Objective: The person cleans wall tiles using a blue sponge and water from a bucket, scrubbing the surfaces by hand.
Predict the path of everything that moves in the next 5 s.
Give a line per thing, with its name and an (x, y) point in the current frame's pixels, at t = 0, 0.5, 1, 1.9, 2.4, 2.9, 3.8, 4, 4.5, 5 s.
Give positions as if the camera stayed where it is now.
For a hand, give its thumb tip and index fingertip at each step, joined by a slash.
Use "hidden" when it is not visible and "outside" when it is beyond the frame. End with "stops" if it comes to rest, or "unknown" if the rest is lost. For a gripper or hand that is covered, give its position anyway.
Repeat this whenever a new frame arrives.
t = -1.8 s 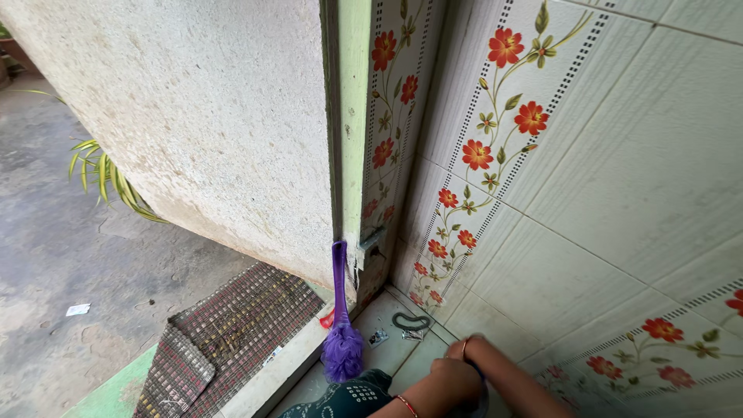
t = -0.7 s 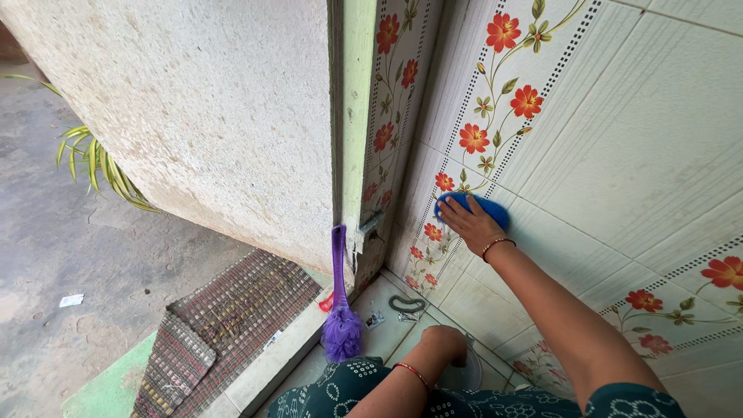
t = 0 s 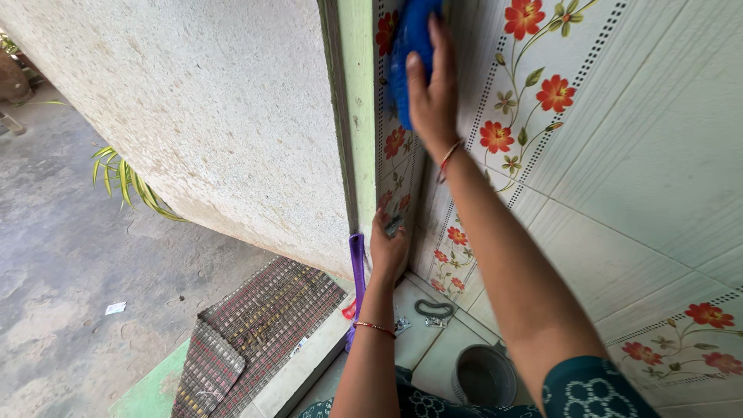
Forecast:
blue sponge: (412, 58) (397, 109) (405, 218) (397, 233) (392, 212) (389, 210) (384, 221) (381, 202) (381, 205) (381, 209)
left hand: (400, 227)/(379, 207) (382, 217)/(364, 205) (374, 219)/(357, 207) (375, 218)/(362, 208) (398, 227)/(388, 227) (420, 232)/(387, 225) (422, 245)/(387, 235) (425, 237)/(385, 221) stops
right hand: (417, 62)/(433, 24) (391, 132)/(406, 98) (402, 212)/(416, 193) (398, 230)/(401, 208) (392, 234)/(390, 206) (387, 229)/(389, 203) (385, 238)/(382, 214) (384, 228)/(383, 201) (386, 230)/(382, 205) (388, 230)/(386, 218)

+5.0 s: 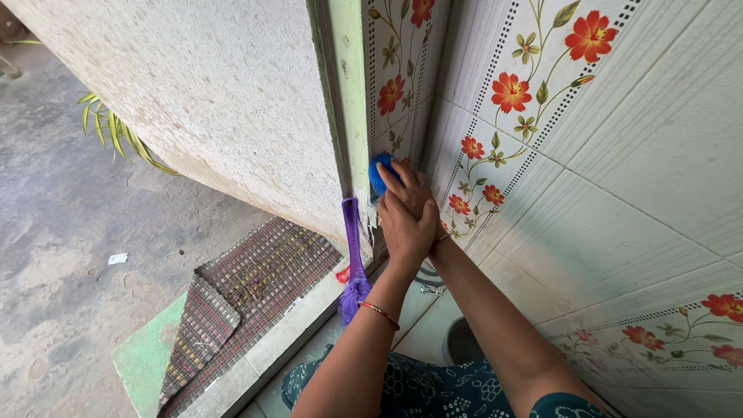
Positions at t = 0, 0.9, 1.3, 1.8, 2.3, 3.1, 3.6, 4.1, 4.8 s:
blue sponge: (381, 172) (392, 179) (393, 162) (398, 166) (398, 173) (406, 175) (412, 178) (483, 199) (498, 233)
left hand: (430, 205)/(390, 189) (434, 212)/(400, 193) (437, 208)/(400, 181) (453, 219)/(423, 183) (477, 232)/(456, 194) (481, 239)/(467, 199) (491, 240)/(478, 199) (436, 187)/(409, 171) (459, 189)/(432, 172)
right hand: (388, 195)/(386, 182) (397, 189)/(390, 168) (397, 179)/(397, 151) (407, 185)/(407, 159) (405, 185)/(403, 162) (410, 175)/(412, 155) (415, 182)/(419, 161) (482, 208)/(472, 185) (490, 240)/(480, 220)

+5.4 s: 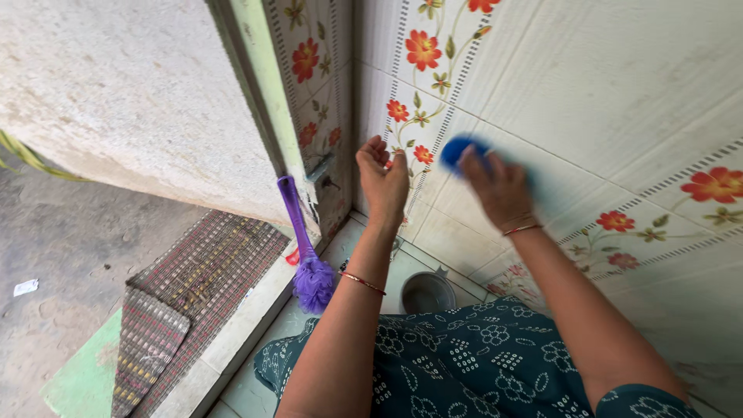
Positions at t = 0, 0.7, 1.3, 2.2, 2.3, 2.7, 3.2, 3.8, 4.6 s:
blue sponge: (476, 160) (572, 130) (738, 132) outside (676, 221) (590, 223) (576, 276) (592, 280) (574, 277)
left hand: (400, 151)/(377, 138) (394, 154)/(373, 140) (395, 162)/(375, 148) (425, 168)/(409, 151) (428, 169)/(412, 152) (443, 168)/(425, 152) (451, 172)/(435, 157) (472, 177)/(456, 161) (499, 202)/(486, 184)
right hand: (478, 176)/(464, 158) (568, 152)/(570, 129) (692, 169)/(742, 136) (741, 255)/outside (658, 244)/(686, 218) (596, 235)/(574, 213) (573, 283)/(550, 272) (591, 285)/(566, 275) (565, 274)/(597, 269)

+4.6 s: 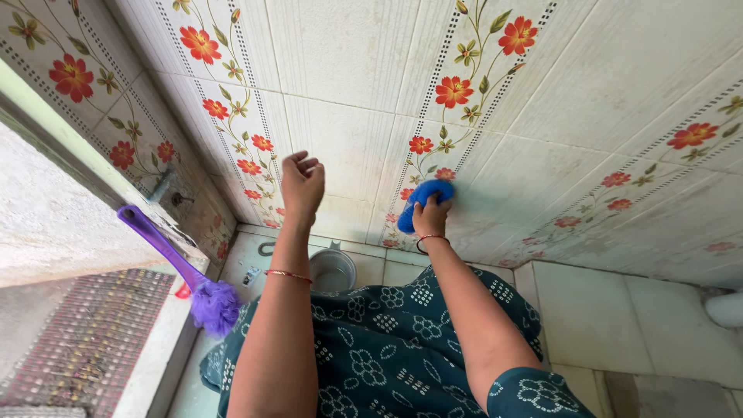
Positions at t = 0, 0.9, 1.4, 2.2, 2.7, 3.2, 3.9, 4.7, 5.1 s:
blue sponge: (424, 202) (434, 178) (437, 171) (437, 182) (427, 182) (428, 182) (441, 173) (390, 207) (376, 203)
left hand: (319, 165)/(305, 155) (424, 220)/(414, 177) (406, 208)/(395, 179) (390, 205)/(377, 176) (373, 205)/(359, 177) (374, 206)/(360, 177) (365, 207)/(351, 177) (345, 198)/(329, 166) (341, 202)/(324, 170)
right hand: (416, 203)/(437, 188) (447, 178)/(440, 175) (453, 172)/(441, 176) (449, 177)/(446, 189) (433, 180)/(439, 185) (432, 181)/(437, 184) (440, 175)/(449, 174) (391, 219)/(395, 212) (384, 214)/(389, 207)

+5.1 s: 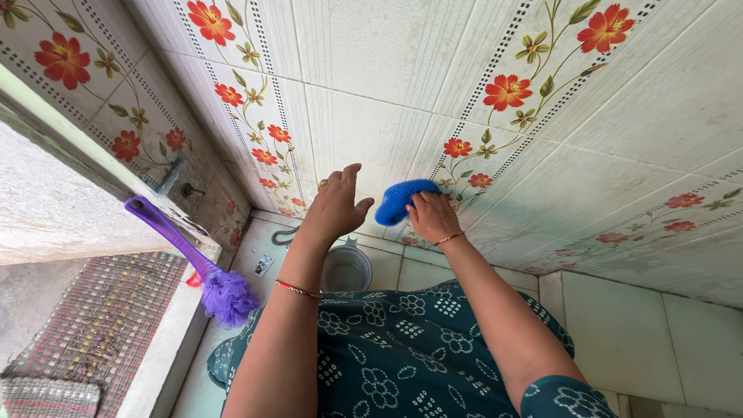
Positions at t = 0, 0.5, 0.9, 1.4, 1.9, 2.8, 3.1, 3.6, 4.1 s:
blue sponge: (404, 200) (425, 200) (438, 189) (448, 168) (583, 148) (513, 142) (441, 182) (424, 195) (418, 212)
left hand: (371, 203)/(355, 166) (369, 209)/(355, 170) (367, 213)/(352, 174) (363, 217)/(349, 179) (364, 219)/(351, 181) (366, 223)/(355, 185) (377, 221)/(364, 182) (378, 220)/(365, 180) (376, 215)/(364, 175)
right hand: (412, 212)/(417, 205) (429, 214)/(440, 203) (435, 189)/(452, 192) (443, 182)/(439, 170) (551, 165)/(588, 144) (504, 169)/(501, 148) (439, 198)/(424, 187) (428, 215)/(410, 201) (419, 232)/(408, 219)

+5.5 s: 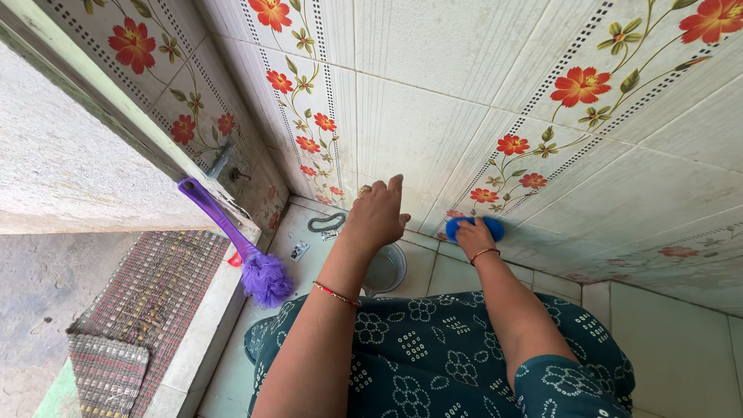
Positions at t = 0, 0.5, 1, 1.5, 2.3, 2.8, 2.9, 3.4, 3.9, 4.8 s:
blue sponge: (474, 229) (473, 227) (478, 230) (379, 267) (363, 263) (365, 266) (365, 251) (579, 57) (581, 73) (617, 118)
left hand: (407, 220)/(396, 180) (406, 220)/(395, 177) (407, 219)/(398, 177) (339, 201)/(315, 166) (338, 214)/(316, 193) (342, 212)/(320, 191) (343, 212)/(319, 189) (355, 218)/(330, 197) (368, 227)/(348, 201) (379, 232)/(362, 199)
right hand: (462, 240)/(462, 238) (459, 234)/(457, 230) (466, 240)/(469, 238) (372, 258)/(373, 257) (352, 282)/(354, 274) (356, 255)/(367, 254) (361, 238)/(364, 235) (579, 121)/(605, 116) (573, 124)/(611, 62) (579, 152)/(629, 116)

